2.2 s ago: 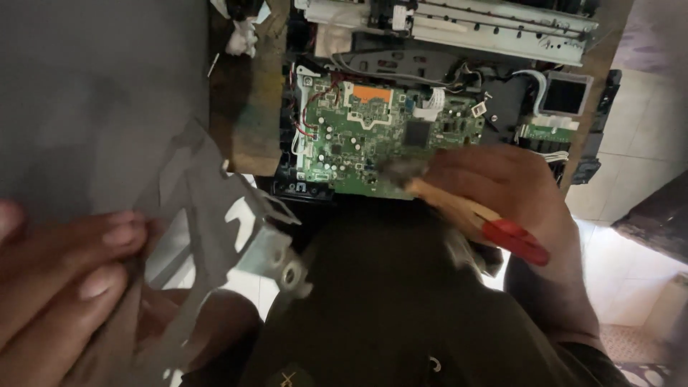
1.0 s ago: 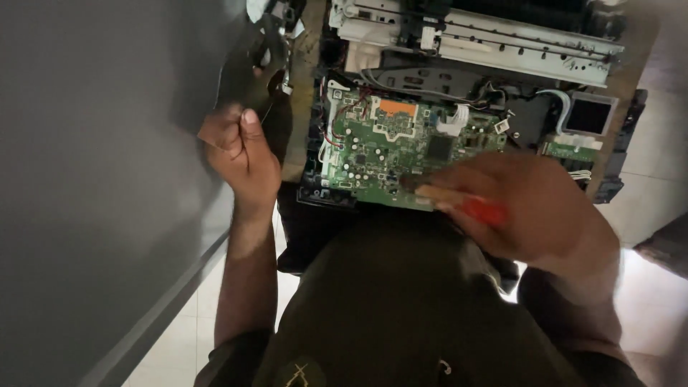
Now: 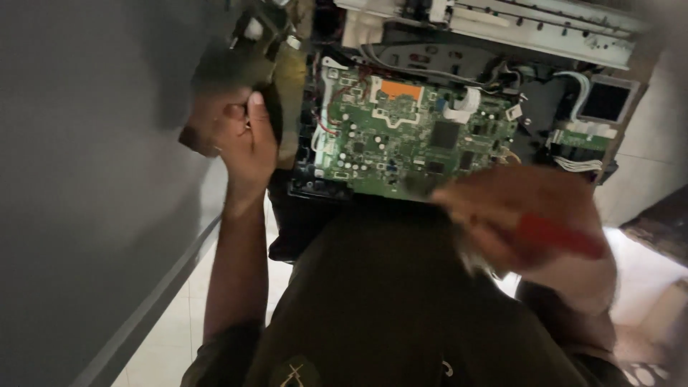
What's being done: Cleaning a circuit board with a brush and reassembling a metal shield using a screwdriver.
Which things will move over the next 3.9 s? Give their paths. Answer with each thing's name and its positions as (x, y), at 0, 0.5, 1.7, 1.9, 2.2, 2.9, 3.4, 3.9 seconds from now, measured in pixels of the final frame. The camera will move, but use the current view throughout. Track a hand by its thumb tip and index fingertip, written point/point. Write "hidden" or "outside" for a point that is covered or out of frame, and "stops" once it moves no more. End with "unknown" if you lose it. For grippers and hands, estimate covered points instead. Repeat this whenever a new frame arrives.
wooden paintbrush with red-tipped handle: (478, 213) (469, 206) (575, 208) (581, 200) (556, 210) (668, 186) (612, 93) (259, 11)
metal shield plate with cutouts: (231, 73) (216, 60) (204, 58) (201, 55) (209, 52) (185, 45) (171, 114) (169, 190)
left hand: (252, 96)/(257, 98) (257, 90)/(262, 95) (256, 92)/(261, 94) (257, 91)/(266, 93) (255, 88)/(257, 118) (251, 92)/(249, 118) (229, 109)/(239, 101) (200, 152)/(176, 146)
right hand: (451, 212)/(443, 195) (447, 203)/(448, 185) (556, 219)/(549, 194) (563, 212)/(565, 185) (530, 225)/(528, 189) (665, 203)/(654, 200) (632, 103)/(640, 63) (263, 18)/outside

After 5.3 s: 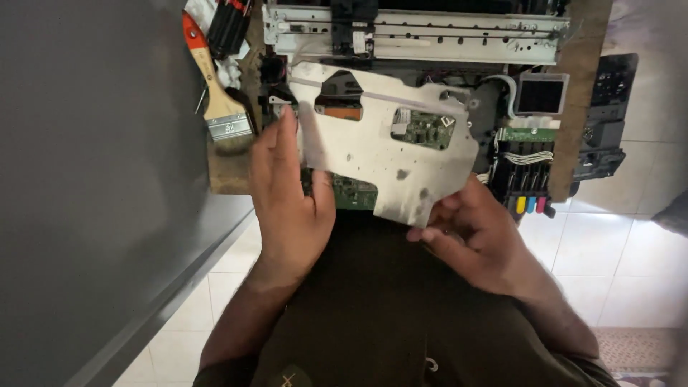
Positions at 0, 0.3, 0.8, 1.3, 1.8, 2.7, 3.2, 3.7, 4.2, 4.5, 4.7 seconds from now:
metal shield plate with cutouts: (378, 134) (393, 142) (437, 105) (419, 104) (388, 145) (381, 165) (398, 160) (387, 163) stops
left hand: (311, 165)/(286, 113) (316, 166)/(274, 113) (384, 189)/(366, 135) (408, 185)/(409, 162) (309, 162)/(327, 170) (316, 135)/(310, 85) (326, 178)/(318, 153) (321, 170)/(312, 144) (321, 161)/(314, 138) stops
right hand: (426, 236)/(424, 192) (436, 231)/(423, 204) (460, 196)/(460, 161) (447, 192)/(437, 165) (545, 179)/(532, 129) (459, 202)/(463, 197) (471, 198)/(474, 181) (440, 218)/(456, 173) (426, 225)/(456, 164) (423, 223)/(451, 170) (423, 220)/(449, 170)

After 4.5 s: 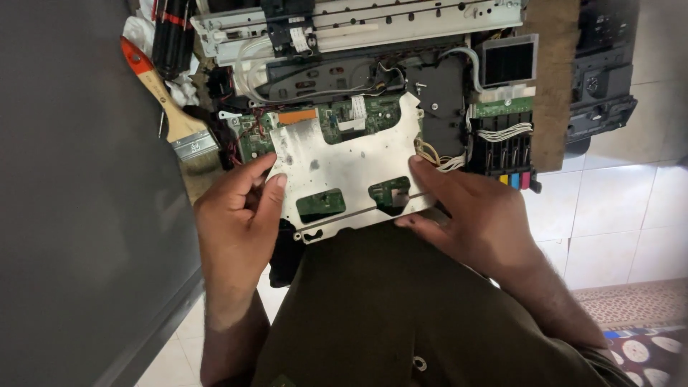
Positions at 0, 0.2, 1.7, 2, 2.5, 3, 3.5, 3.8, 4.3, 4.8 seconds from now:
metal shield plate with cutouts: (347, 172) (346, 171) (339, 157) stops
left hand: (280, 179)/(271, 155) (278, 177)/(271, 153) (270, 158)/(259, 143) (271, 158)/(258, 143) (269, 155)/(259, 141) (266, 155)/(253, 144) (263, 151)/(258, 143) (265, 153)/(258, 144) (363, 204)/(349, 150) (366, 216)/(377, 135)
right hand: (401, 221)/(419, 166) (399, 219)/(416, 167) (433, 199)/(437, 194) (427, 193)/(430, 198) (428, 195)/(426, 197) (432, 190)/(426, 192) (425, 186)/(432, 189) (426, 186)/(431, 191) (426, 187)/(429, 191) (439, 194)/(442, 188)

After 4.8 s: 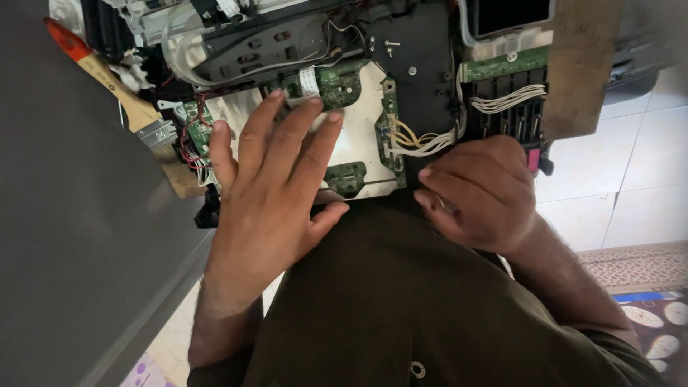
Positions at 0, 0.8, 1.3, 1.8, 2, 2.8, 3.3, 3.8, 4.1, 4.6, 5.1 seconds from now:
left hand: (341, 208)/(337, 121) (387, 131)/(362, 72) (376, 113)/(375, 60) (382, 108)/(375, 58) (380, 109)/(374, 59) (373, 134)/(358, 68) (212, 182)/(173, 154) (223, 204)/(208, 197) (260, 193)/(229, 198) (263, 201)/(221, 195) (253, 194)/(198, 156)
right hand: (419, 185)/(424, 178) (413, 141)/(410, 95) (399, 138)/(397, 90) (391, 145)/(400, 97) (385, 154)/(393, 90) (371, 167)/(382, 68) (377, 171)/(396, 69) (352, 199)/(318, 159) (345, 203)/(321, 163) (350, 197)/(323, 162) (348, 197)/(318, 164)

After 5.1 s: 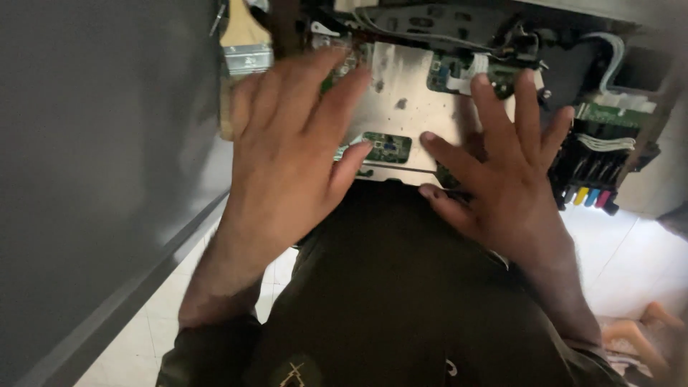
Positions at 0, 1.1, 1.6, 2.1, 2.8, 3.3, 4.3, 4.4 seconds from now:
left hand: (360, 150)/(359, 87) (416, 70)/(394, 43) (432, 73)/(392, 48) (418, 76)/(389, 41) (518, 107)/(550, 68) (512, 115)/(539, 69) (388, 121)/(398, 54) (382, 119)/(396, 54)
right hand: (428, 187)/(426, 143) (425, 180)/(430, 149) (422, 187)/(437, 142) (495, 163)/(529, 114) (530, 156)/(528, 90) (531, 153)/(528, 93) (520, 161)/(535, 81) (517, 161)/(538, 79)

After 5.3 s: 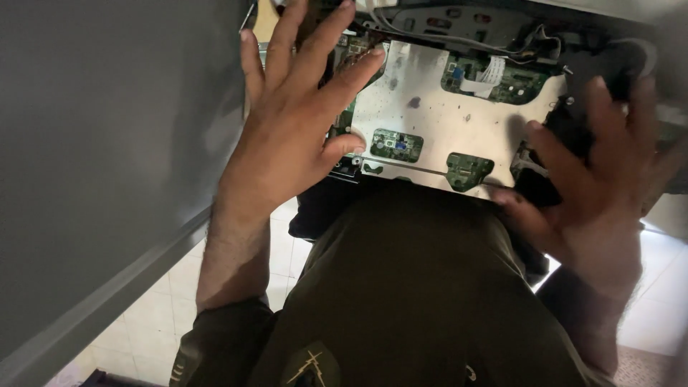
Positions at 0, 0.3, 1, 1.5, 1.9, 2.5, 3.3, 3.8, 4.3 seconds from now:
left hand: (361, 144)/(378, 58) (364, 147)/(371, 66) (356, 161)/(377, 37) (354, 160)/(352, 17) (350, 153)/(338, 16) (356, 160)/(330, 11) (359, 158)/(351, 25) (362, 156)/(307, 15) (362, 158)/(314, 21)
right hand: (493, 186)/(528, 124) (480, 201)/(517, 132) (483, 198)/(522, 128) (513, 208)/(544, 161) (501, 205)/(513, 189) (517, 203)/(537, 189) (514, 198)/(536, 178) (514, 204)/(536, 178) (517, 212)/(540, 174)

